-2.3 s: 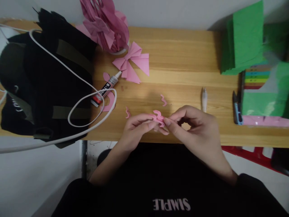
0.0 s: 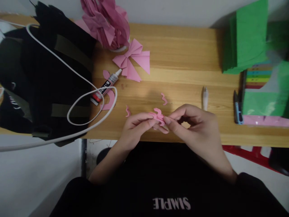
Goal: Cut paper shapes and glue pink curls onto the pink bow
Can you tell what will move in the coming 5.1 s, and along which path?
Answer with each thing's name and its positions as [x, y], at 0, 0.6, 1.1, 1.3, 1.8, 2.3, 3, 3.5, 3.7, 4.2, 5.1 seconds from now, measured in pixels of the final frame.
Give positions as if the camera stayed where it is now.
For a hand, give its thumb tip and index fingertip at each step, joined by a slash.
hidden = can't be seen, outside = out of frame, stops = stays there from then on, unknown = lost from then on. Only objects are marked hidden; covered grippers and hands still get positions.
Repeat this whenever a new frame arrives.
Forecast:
stack of pink wavy paper curls: [159, 116] [158, 118] [159, 118] [159, 118] [159, 118] [158, 118] [158, 119] [158, 120] [158, 118] [160, 122] [146, 108]
left hand: [156, 120]/[162, 121] [154, 120]/[160, 121] [155, 121]/[161, 122] [155, 122]/[160, 123] [157, 120]/[167, 123] [156, 119]/[169, 123] [156, 120]/[163, 124] [158, 120]/[163, 130] [157, 116]/[162, 124] [159, 119]/[165, 123] [146, 106]/[148, 107]
right hand: [159, 120]/[169, 126] [163, 123]/[166, 127] [164, 122]/[167, 126] [163, 122]/[167, 128] [163, 122]/[167, 128] [163, 123]/[164, 128] [164, 123]/[165, 129] [163, 125]/[163, 133] [156, 130]/[159, 107] [153, 128]/[149, 111] [166, 104]/[167, 103]

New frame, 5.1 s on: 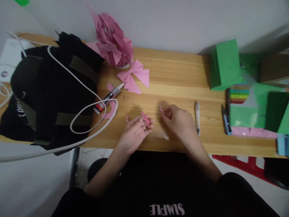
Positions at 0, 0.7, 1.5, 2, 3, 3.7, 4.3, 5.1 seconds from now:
stack of pink wavy paper curls: [145, 119] [154, 121] [181, 125] [190, 135] [191, 135] [187, 125] [181, 114] [168, 109]
left hand: [145, 117]/[148, 117] [156, 117]/[156, 116] [184, 124]/[186, 123] [196, 134]/[202, 136] [191, 132]/[197, 138] [185, 129]/[189, 131] [161, 117]/[164, 115] [162, 115]/[162, 113]
right hand: [163, 114]/[164, 114] [164, 122]/[162, 123] [187, 126]/[185, 118] [190, 140]/[192, 130] [192, 138]/[194, 134] [189, 131]/[191, 126] [180, 115]/[180, 117] [169, 110]/[166, 113]

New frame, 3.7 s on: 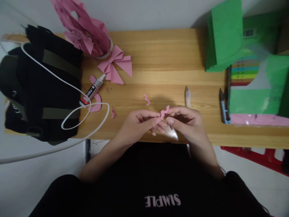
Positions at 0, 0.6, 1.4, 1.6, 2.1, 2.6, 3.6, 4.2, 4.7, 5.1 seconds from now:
stack of pink wavy paper curls: [163, 114] [164, 102] [154, 99] [153, 99] [152, 99] [152, 98] [148, 92] [148, 91] [147, 92] [150, 94]
left hand: [163, 118]/[167, 120] [145, 108]/[148, 105] [147, 105]/[147, 103] [147, 104]/[147, 103] [146, 105]/[147, 104] [146, 103]/[147, 103] [145, 103]/[143, 98] stops
right hand: [165, 120]/[166, 114] [163, 103]/[163, 105] [154, 99]/[152, 103] [154, 100]/[151, 102] [153, 99]/[151, 103] [152, 99]/[151, 102] [147, 92]/[147, 95] [148, 93]/[147, 96] [146, 93]/[146, 96] [149, 95]/[148, 98]

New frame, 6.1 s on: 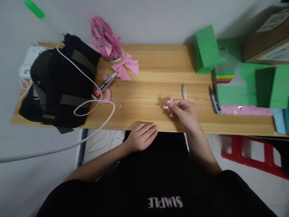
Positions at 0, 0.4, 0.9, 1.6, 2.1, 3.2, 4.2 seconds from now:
stack of pink wavy paper curls: [168, 104] [179, 113] hidden hidden hidden hidden hidden
left hand: [154, 135]/[159, 135] [146, 93]/[150, 94] unknown
right hand: [167, 103]/[169, 107] [183, 113]/[177, 115] unknown

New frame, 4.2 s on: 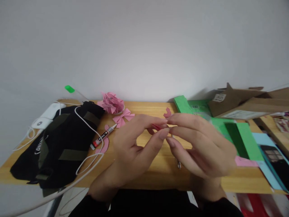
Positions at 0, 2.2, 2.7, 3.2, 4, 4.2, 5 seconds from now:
stack of pink wavy paper curls: [158, 127] [156, 115] [155, 115] [155, 115] [154, 116] [155, 116] [157, 118]
single pink wavy paper curl: [168, 114] hidden [169, 117] [165, 115] [160, 118] [160, 117] [159, 119]
left hand: [167, 131]/[172, 125] [163, 117]/[166, 118] [163, 116]/[167, 122] [163, 118]/[168, 122] [158, 118]/[165, 119] [159, 119]/[167, 121] [161, 116]/[164, 128]

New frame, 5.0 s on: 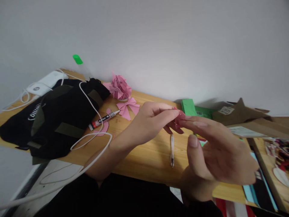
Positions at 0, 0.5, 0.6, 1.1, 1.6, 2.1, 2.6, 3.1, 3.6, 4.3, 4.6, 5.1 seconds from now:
stack of pink wavy paper curls: [178, 113] [180, 113] [180, 113] [179, 111] [183, 114] [186, 113] [190, 113] [191, 114] [192, 115] [193, 114] [192, 114] [188, 117]
single pink wavy paper curl: [180, 115] [181, 114] [181, 114] [179, 111] [183, 114] [186, 113] [190, 113] [191, 114] [192, 115] [193, 114] [192, 114] [188, 117]
left hand: [182, 112]/[183, 125] [178, 114]/[185, 128] [179, 115]/[185, 127] [183, 115]/[188, 112] [182, 106]/[179, 108] [184, 105]/[186, 108] [186, 109]/[188, 113] [187, 114]/[193, 115] [189, 118]/[195, 119] [190, 119]/[199, 121] [187, 118]/[197, 120] [187, 117]/[189, 124]
right hand: [189, 136]/[190, 121] [187, 134]/[191, 122] [185, 133]/[188, 121] [180, 134]/[187, 125] unknown

